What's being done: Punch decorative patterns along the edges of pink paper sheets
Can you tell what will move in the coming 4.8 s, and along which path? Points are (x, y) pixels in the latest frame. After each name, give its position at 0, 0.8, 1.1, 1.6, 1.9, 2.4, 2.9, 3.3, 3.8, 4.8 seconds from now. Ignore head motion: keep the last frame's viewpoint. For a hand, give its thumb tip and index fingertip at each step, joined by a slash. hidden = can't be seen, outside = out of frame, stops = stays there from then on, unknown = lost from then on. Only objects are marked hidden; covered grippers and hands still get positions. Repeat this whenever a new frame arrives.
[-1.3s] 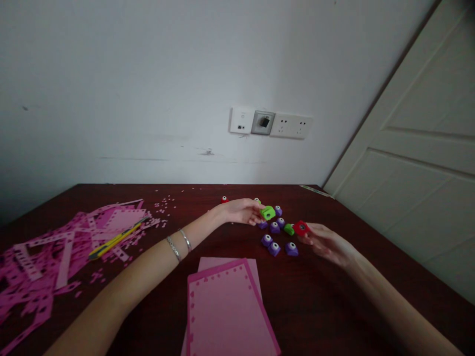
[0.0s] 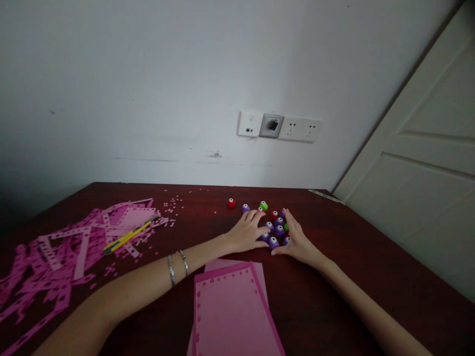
light pink paper with punched border: (234, 314) (234, 314) (234, 314) (234, 314) (234, 314) (234, 314) (234, 314) (234, 314) (238, 321) (238, 221)
dark pink paper sheet: (229, 269) (229, 269) (229, 269) (229, 269) (229, 269) (229, 269) (229, 269) (229, 269) (236, 270) (241, 201)
plain light pink paper sheet: (258, 270) (258, 270) (258, 270) (258, 270) (258, 270) (258, 270) (258, 270) (258, 270) (231, 262) hidden
green craft punch: (263, 206) (247, 193) (239, 188) (236, 186) (236, 187) (236, 187) hidden hidden hidden hidden
green craft punch: hidden (239, 217) (231, 207) (225, 204) stops
purple craft punch: (286, 241) (252, 225) (252, 225) (252, 225) (251, 225) (254, 220) (243, 208) stops
red craft punch: (260, 211) (241, 201) hidden hidden hidden hidden hidden hidden hidden hidden
left hand: (269, 246)/(270, 231) (246, 226)/(233, 191) (239, 215)/(227, 186) (229, 210)/(223, 184) (218, 205)/(223, 203) (250, 245)/(254, 225) (202, 228)/(203, 212) (195, 224)/(198, 225) (222, 296)/(221, 260) (224, 220)/(225, 209)
right hand: (273, 251)/(285, 209) (241, 214)/(250, 186) (232, 207)/(241, 181) (232, 199)/(238, 181) (253, 224)/(249, 212) (254, 226)/(251, 217) (245, 212)/(242, 204) (248, 250)/(245, 245) (243, 288)/(240, 264) (245, 228)/(246, 222)

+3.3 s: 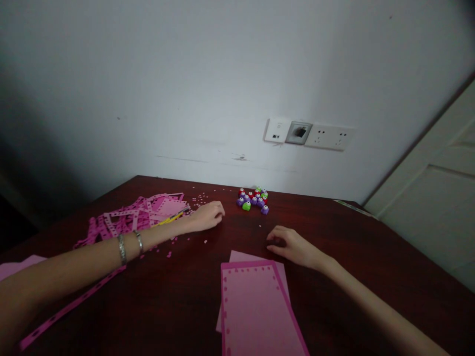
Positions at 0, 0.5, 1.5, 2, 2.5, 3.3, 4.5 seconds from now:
light pink paper with punched border: (258, 311) (258, 310) (262, 218) (260, 221) (256, 222) (253, 233) (253, 236)
dark pink paper sheet: (251, 264) (259, 265) (267, 202) (264, 207) (260, 201) (254, 216) (256, 217)
plain light pink paper sheet: (240, 256) (253, 256) hidden hidden hidden hidden hidden
left hand: (222, 218)/(224, 219) (246, 284)/(245, 254) (251, 216)/(251, 206) (244, 219)/(246, 210) (238, 220)/(242, 222) (238, 231)/(236, 218) unknown
right hand: (271, 247)/(268, 243) (266, 280)/(263, 259) (269, 226)/(269, 222) (272, 231)/(272, 219) (272, 232)/(270, 224) (269, 238)/(272, 231) (270, 238)/(266, 242)

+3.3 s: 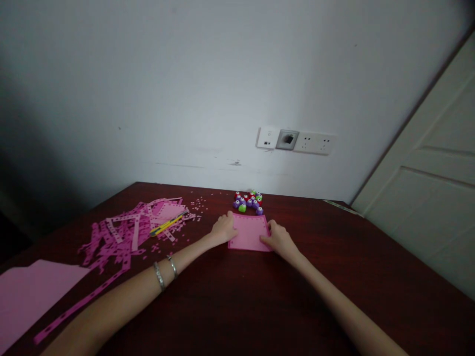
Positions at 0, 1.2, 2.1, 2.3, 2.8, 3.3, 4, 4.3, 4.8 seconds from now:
light pink paper with punched border: (249, 232) (248, 234) (248, 234) (248, 234) (250, 233) (250, 233) (253, 265) (248, 292) (250, 295)
dark pink paper sheet: (249, 216) (248, 228) stops
yellow utility knife and pencil: hidden hidden (253, 205) (263, 210) (275, 218) (275, 217) (298, 221) (291, 241) (288, 262)
right hand: (263, 237)/(266, 230) (263, 236)/(260, 239) (249, 216)/(247, 206) (259, 217)/(258, 217) (270, 221)/(268, 220) (269, 220)/(267, 220) (296, 224)/(298, 223) (292, 244)/(293, 243) (289, 265)/(283, 257)

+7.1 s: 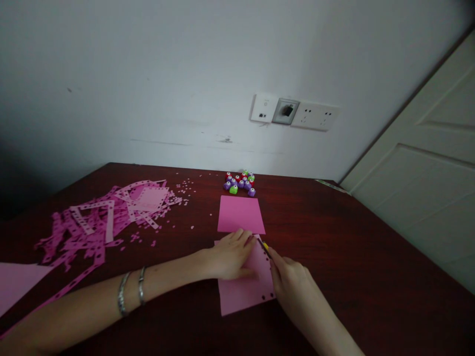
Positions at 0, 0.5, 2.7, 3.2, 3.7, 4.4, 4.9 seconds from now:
yellow utility knife and pencil: (266, 248) (267, 250) hidden hidden (309, 280) (279, 266) (270, 256)
left hand: (256, 276)/(259, 238) (260, 279)/(260, 240) (261, 281)/(259, 237) (261, 281)/(258, 238) (256, 274)/(265, 260) (258, 285)/(254, 250) (253, 268)/(258, 245)

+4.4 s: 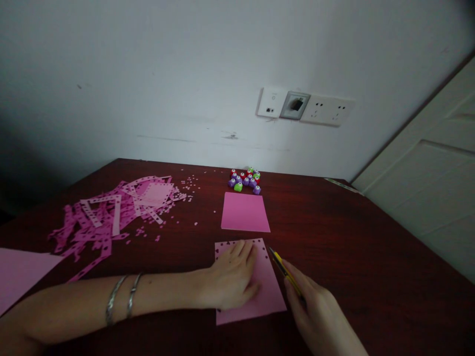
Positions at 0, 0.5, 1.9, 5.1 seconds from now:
yellow utility knife and pencil: (284, 267) (274, 257) (271, 256) hidden
left hand: (260, 285)/(257, 250) (256, 268)/(262, 245) (259, 272)/(266, 244) (249, 300)/(253, 260)
right hand: (291, 281)/(276, 257) (284, 274)/(271, 253) (289, 290)/(270, 260) unknown

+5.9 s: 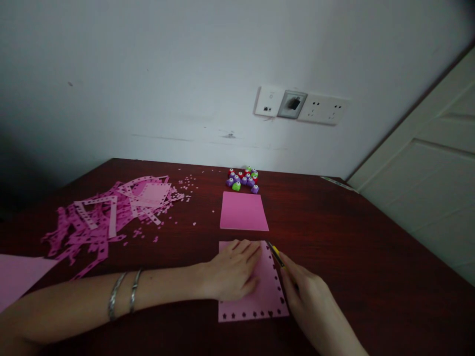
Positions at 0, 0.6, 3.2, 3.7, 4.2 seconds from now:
light pink paper with punched border: (251, 280) (250, 280) (250, 282) (248, 287) (249, 295)
yellow utility knife and pencil: (277, 254) (273, 252) hidden hidden (310, 294)
left hand: (258, 280)/(264, 250) (261, 285)/(265, 247) (265, 288)/(267, 249) (265, 283)/(255, 248) (261, 312)/(273, 285)

